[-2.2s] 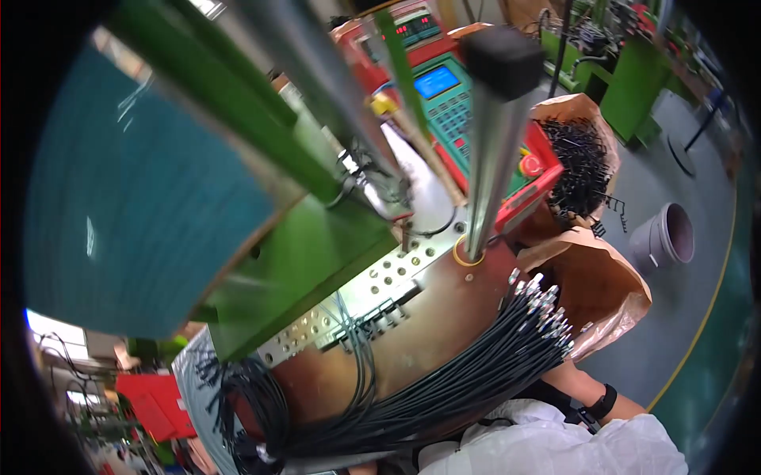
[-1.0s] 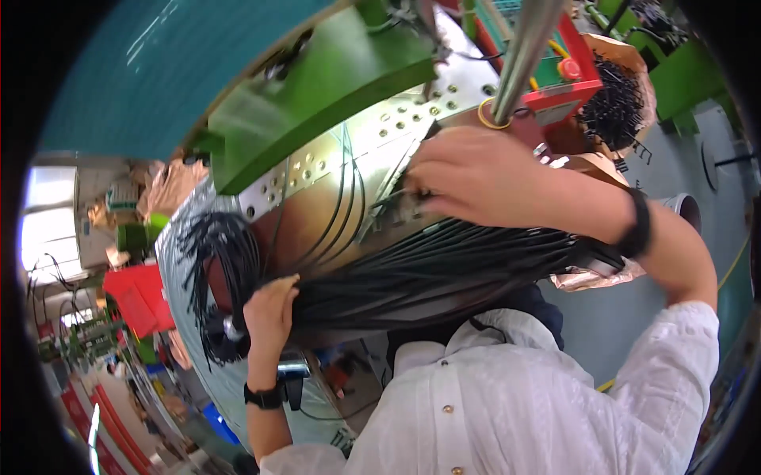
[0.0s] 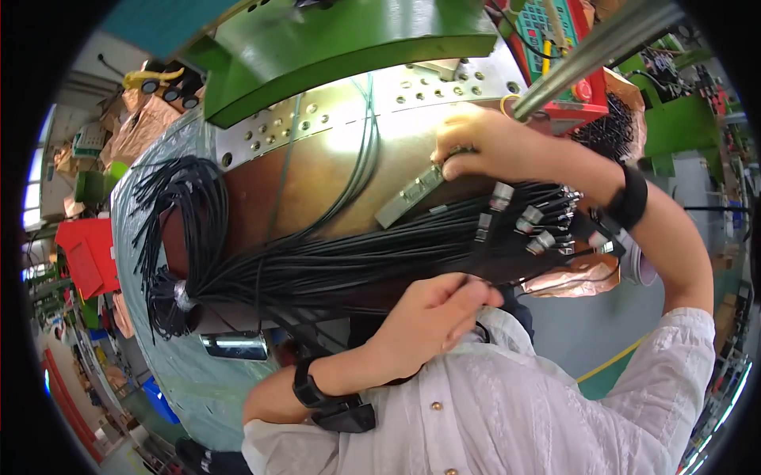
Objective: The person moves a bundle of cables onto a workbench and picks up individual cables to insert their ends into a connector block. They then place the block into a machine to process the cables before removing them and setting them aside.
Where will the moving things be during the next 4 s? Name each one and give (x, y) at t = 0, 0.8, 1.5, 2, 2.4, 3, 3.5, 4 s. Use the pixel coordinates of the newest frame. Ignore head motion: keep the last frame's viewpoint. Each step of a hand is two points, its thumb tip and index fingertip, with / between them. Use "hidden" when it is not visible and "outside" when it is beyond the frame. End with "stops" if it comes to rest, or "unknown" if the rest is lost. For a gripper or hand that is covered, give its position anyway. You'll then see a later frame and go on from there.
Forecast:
slotted metal connector block: (422, 189) (433, 204) (424, 207) (426, 206) (428, 205) (439, 201) (411, 199) (418, 205)
bunch of four black cables: (360, 166) (360, 166) (360, 166) (360, 166) (360, 166) (360, 166) (365, 147) (346, 164)
bunch of four black cables: (487, 261) (382, 253) (396, 249) (430, 253) (444, 251) (461, 259) (444, 258) (446, 259)
left hand: (487, 283)/(494, 303) (382, 267)/(408, 289) (388, 257)/(450, 268) (414, 276)/(448, 272) (462, 276)/(456, 325) (359, 204)/(372, 192) (355, 115)/(352, 115) (341, 90)/(360, 105)
right hand: (449, 171)/(440, 155) (407, 215)/(397, 206) (435, 210)/(429, 203) (463, 207)/(458, 199) (469, 201)/(465, 193) (485, 206)/(492, 194) (458, 196)/(459, 188) (492, 154)/(465, 138)

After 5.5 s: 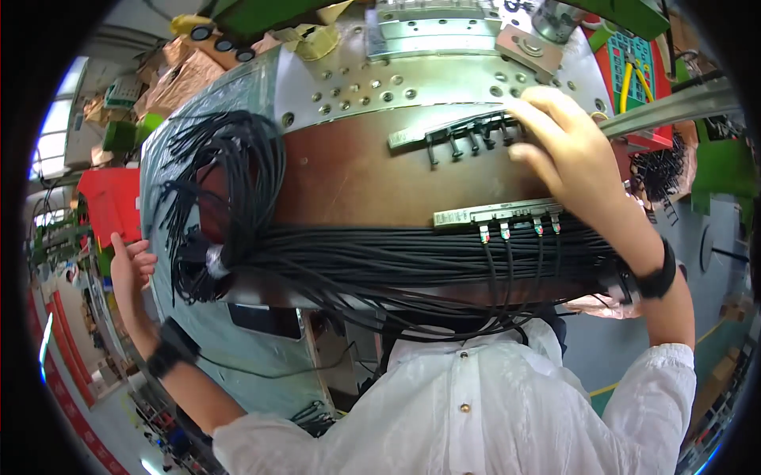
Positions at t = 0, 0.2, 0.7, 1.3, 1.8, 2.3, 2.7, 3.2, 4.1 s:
slotted metal connector block: (505, 213) (506, 214) (478, 112) (448, 40) (436, 37) (436, 37) (436, 37) hidden hidden
slotted metal connector block: (461, 127) (466, 128) (466, 128) (466, 128) (466, 128) (466, 128) (466, 128) (466, 128) (479, 134)
bunch of four black cables: (521, 273) (511, 273) (428, 109) (458, 111) stops
left hand: (120, 236)/(143, 243) (395, 239)/(423, 250) (425, 5)/(449, 19) (415, 35)/(422, 9) (379, 57)/(362, 11) (354, 316)/(349, 300) (358, 301)/(347, 284) (484, 388)/(506, 314) (367, 274)/(357, 258)
right hand: (521, 141)/(518, 109) (531, 222)/(516, 199) (507, 18)/(506, 19) (479, 40)/(474, 20) (499, 46)/(501, 10) (574, 297)/(585, 277) (573, 285)/(584, 265) (574, 247)/(562, 232) (512, 136)/(504, 105)

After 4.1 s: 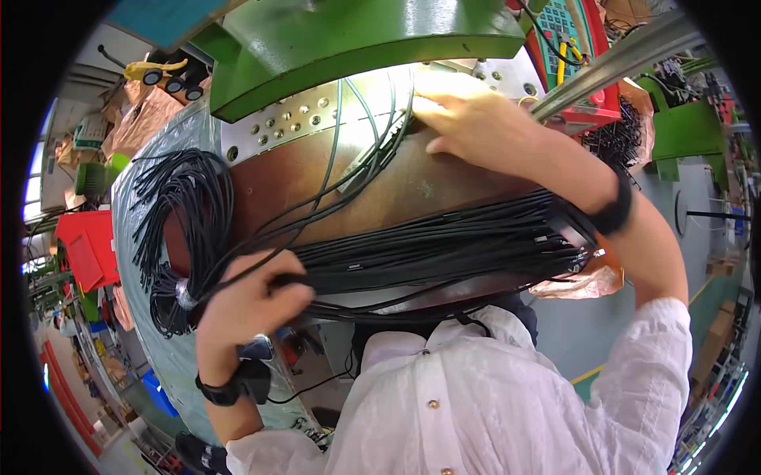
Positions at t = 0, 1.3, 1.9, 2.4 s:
slotted metal connector block: (392, 142) (423, 210) (416, 213) (429, 212)
bunch of four black cables: (297, 285) (362, 237) (396, 238) (416, 253)
left hand: (307, 292)/(297, 279) (357, 253)/(394, 256) (388, 259)/(422, 269) (411, 273)/(447, 300)
right hand: (429, 137)/(418, 109) (420, 214)/(412, 207) (436, 212)/(424, 209) (447, 214)/(444, 208)

